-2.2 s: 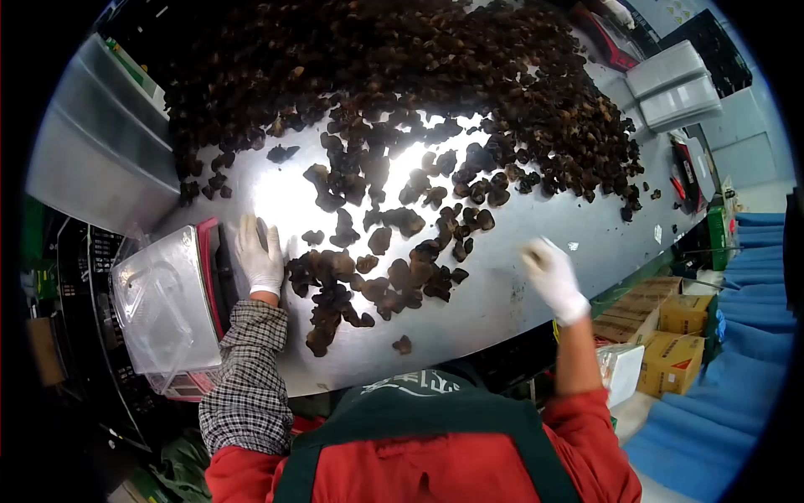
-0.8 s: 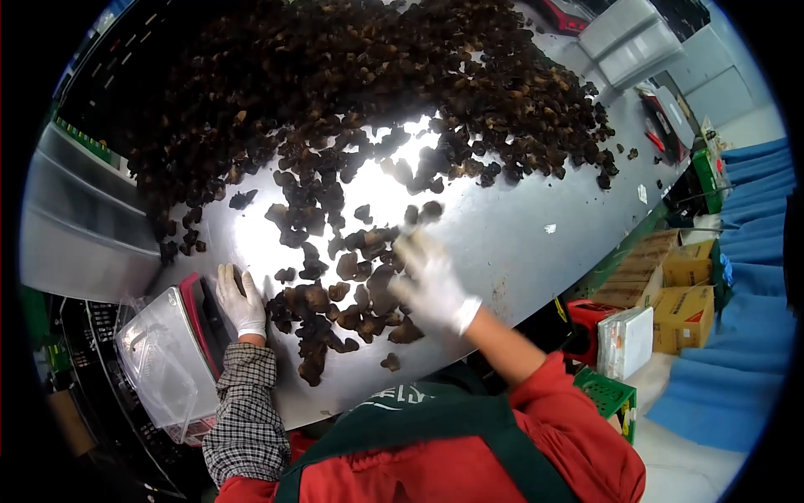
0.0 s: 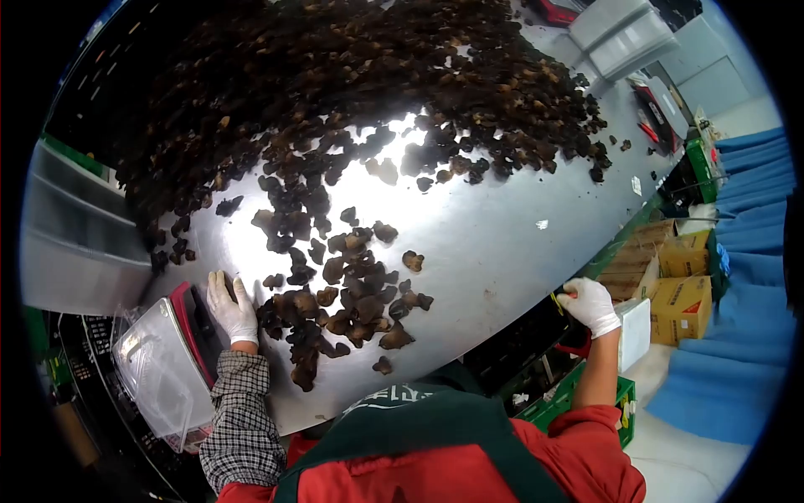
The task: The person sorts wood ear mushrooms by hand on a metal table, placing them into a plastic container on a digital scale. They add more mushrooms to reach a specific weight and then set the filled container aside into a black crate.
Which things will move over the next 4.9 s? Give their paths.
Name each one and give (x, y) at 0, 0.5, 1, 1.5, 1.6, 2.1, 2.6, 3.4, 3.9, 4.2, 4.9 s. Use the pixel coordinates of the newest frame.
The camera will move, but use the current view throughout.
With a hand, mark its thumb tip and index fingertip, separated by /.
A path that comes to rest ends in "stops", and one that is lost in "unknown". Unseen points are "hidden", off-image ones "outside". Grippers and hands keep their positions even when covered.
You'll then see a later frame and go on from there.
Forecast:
portion of wood ear mushrooms: (342, 308) (342, 308) (342, 308) (341, 293) (342, 291) (335, 294) (335, 294) (329, 304) (329, 305) (322, 313) (334, 304)
left hand: (237, 281)/(219, 273) (236, 282)/(220, 274) (237, 283)/(219, 273) (239, 283)/(219, 275) (238, 282)/(218, 275) (239, 284)/(218, 276) (237, 282)/(219, 275) (225, 281)/(210, 275) (277, 330)/(258, 306) (271, 363)/(241, 345) (285, 353)/(256, 329)
right hand: (558, 291)/(563, 285) (371, 212)/(355, 184) (409, 162)/(407, 139) (317, 200)/(297, 164) (304, 266)/(272, 231) (305, 142)/(289, 116) (344, 175)/(332, 149) (320, 251)/(304, 238) (315, 293)/(314, 288) (308, 287)/(309, 281) (404, 327)/(385, 300)

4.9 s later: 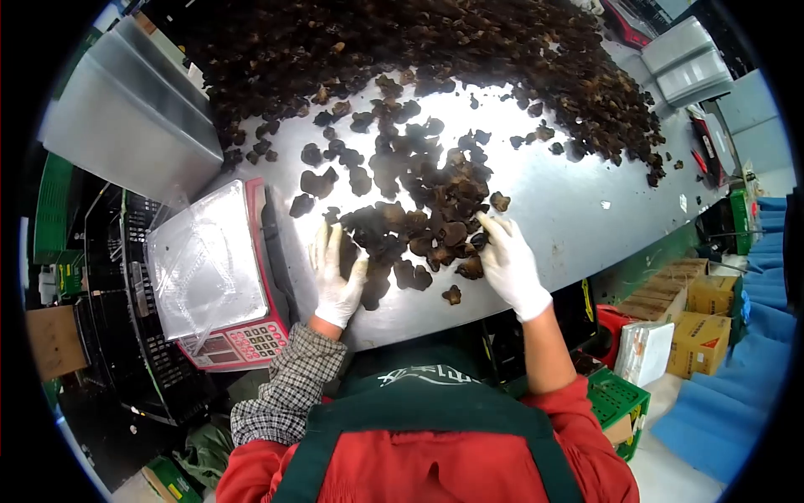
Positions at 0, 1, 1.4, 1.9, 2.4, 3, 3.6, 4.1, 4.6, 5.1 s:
portion of wood ear mushrooms: (415, 229) (398, 243) (398, 243) (398, 243) (398, 243) (398, 243) (385, 240) (384, 243) (391, 246) (395, 242)
dark mushroom piece: hidden (398, 161) (567, 262) hidden hidden hidden hidden hidden hidden hidden
left hand: (362, 258)/(339, 226) (347, 266)/(314, 241) (343, 266)/(315, 242) (352, 174)/(350, 166) (303, 226)/(317, 219) (357, 249)/(358, 234) (377, 279)/(361, 243) (382, 329)/(329, 279) (388, 317)/(335, 262) (387, 314)/(336, 250)
right hand: (494, 249)/(484, 216) (408, 168)/(407, 161) (574, 272)/(577, 272) (577, 297)/(583, 281) (370, 183)/(368, 179) (555, 247)/(551, 234) (421, 267)/(412, 230) (441, 241)/(422, 211) (448, 233)/(439, 207) (479, 258)/(498, 213)

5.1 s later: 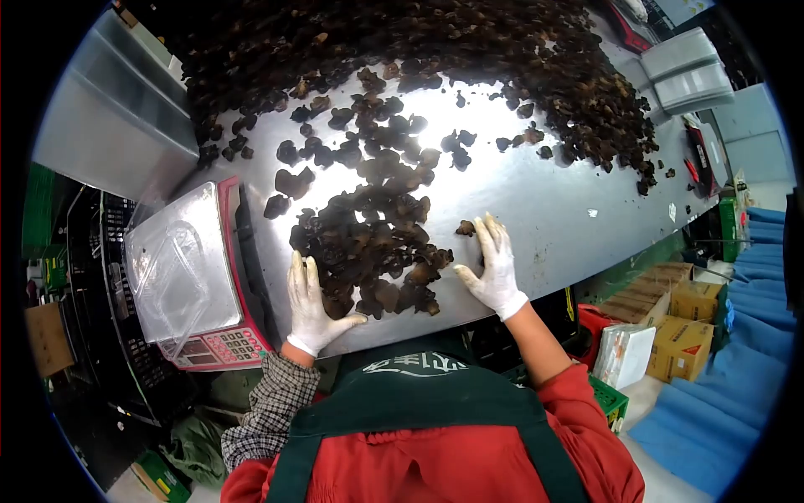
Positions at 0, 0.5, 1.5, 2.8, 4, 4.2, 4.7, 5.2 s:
clear plastic clamshell container: (172, 274) (172, 274) (172, 274) (172, 274) (134, 320) (129, 327) (129, 327) (133, 309)
portion of wood ear mushrooms: (371, 248) (378, 245) (376, 250) (311, 145) (161, 302) stops
left hand: (362, 320)/(309, 257) (366, 307)/(336, 228) (354, 333)/(310, 260) (311, 188)/(315, 143) (103, 327)/(90, 302) (106, 334)/(91, 316) (113, 335)/(102, 318) (173, 322)/(131, 271)
right hand: (457, 266)/(479, 221) (407, 272)/(422, 199) (443, 203)/(444, 192) (316, 182)/(308, 134) (121, 303)/(124, 271) (174, 249)/(187, 228) (259, 233)/(279, 218) (256, 226)/(250, 191)

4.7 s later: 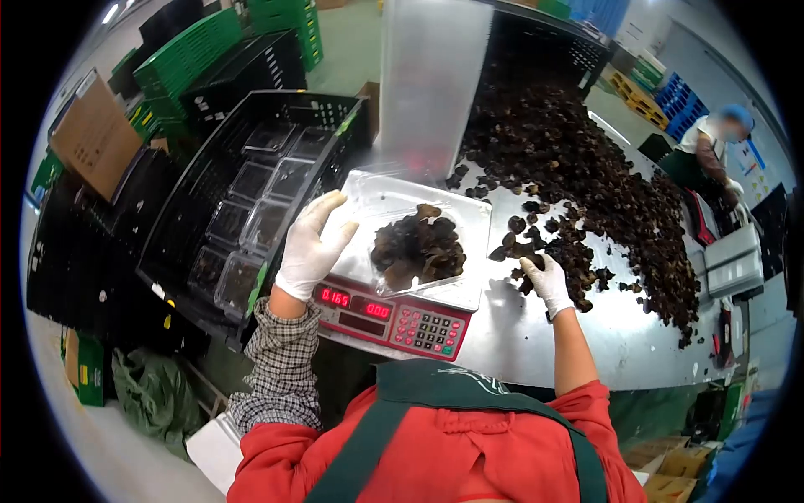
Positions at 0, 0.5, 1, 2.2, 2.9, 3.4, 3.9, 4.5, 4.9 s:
clear plastic clamshell container: (412, 236) (417, 229) (423, 228) (418, 247) (422, 249) (228, 98) (250, 173) hidden hidden
portion of wood ear mushrooms: (418, 248) (434, 243) (429, 237) (423, 243) (423, 247) (232, 101) (249, 175) hidden hidden
round dark mushroom piece: (521, 362) (521, 362) (521, 362) (521, 362) (521, 362) (521, 362) (521, 362) (521, 362) (569, 337)
left hand: (352, 225)/(341, 200) (430, 271)/(433, 203) (409, 254)/(406, 202) (375, 289)/(356, 268) (382, 291)/(377, 285) (236, 130)/(244, 128) (248, 181)/(248, 194) outside outside
right hand: (522, 261)/(529, 261) (514, 256)/(522, 233) (480, 183)/(477, 176) (471, 272)/(462, 248) (476, 275)/(479, 270) (458, 237)/(457, 207) (600, 355)/(597, 359) (536, 361)/(544, 358) (563, 343)/(568, 340)

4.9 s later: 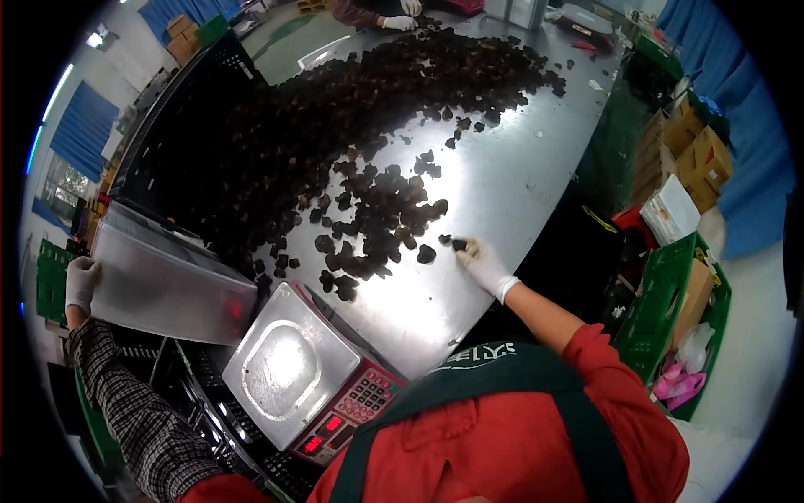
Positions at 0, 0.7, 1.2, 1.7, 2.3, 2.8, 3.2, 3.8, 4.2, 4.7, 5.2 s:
round dark mushroom piece: (460, 244) (462, 216) (458, 207) (458, 207) (458, 207) (458, 207) (459, 208) hidden hidden hidden hidden
left hand: (96, 262)/(93, 268) (320, 398)/(304, 403) (411, 292)/(397, 283) (410, 293)/(394, 281) (399, 285)/(380, 272) (446, 298)/(406, 284) (413, 267)/(374, 254) (394, 262)/(358, 259) (393, 269)/(351, 275) stops
right hand: (458, 259)/(461, 247) (450, 242)/(441, 227) (471, 236)/(460, 224) (422, 260)/(409, 253) (428, 241)/(422, 239) (555, 218)/(552, 196) (458, 219)/(449, 191) (396, 255)/(381, 235) (351, 194)/(345, 175) (363, 150)/(357, 134) (337, 207)/(326, 191)

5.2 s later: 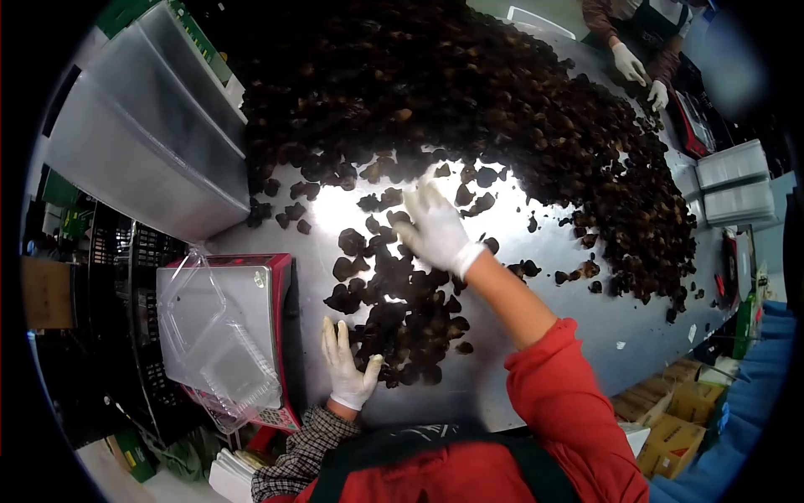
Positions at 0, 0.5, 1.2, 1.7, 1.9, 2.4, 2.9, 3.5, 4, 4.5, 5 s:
portion of wood ear mushrooms: (404, 308) (394, 319) (392, 348) (389, 340) (396, 349) (402, 382) (402, 367) (394, 372) (400, 385) (403, 394) (405, 375)
left hand: (382, 357)/(341, 324) (381, 355)/(336, 323) (392, 388)/(350, 355) (397, 394)/(347, 357) (393, 385)/(343, 348) (374, 380)/(358, 354) (358, 370)/(316, 336) (364, 370)/(317, 337) (384, 435)/(351, 406) (407, 430)/(398, 409) (390, 402)/(344, 344)
right hand: (396, 237)/(406, 199) (345, 280)/(345, 243) (375, 406)/(371, 374) (411, 375)/(414, 342) (421, 395)/(421, 369) (402, 340)/(401, 320) (368, 256)/(375, 235) (375, 314)/(377, 301) (452, 440)/(454, 430) (432, 437)/(439, 425) (443, 380)/(480, 334)

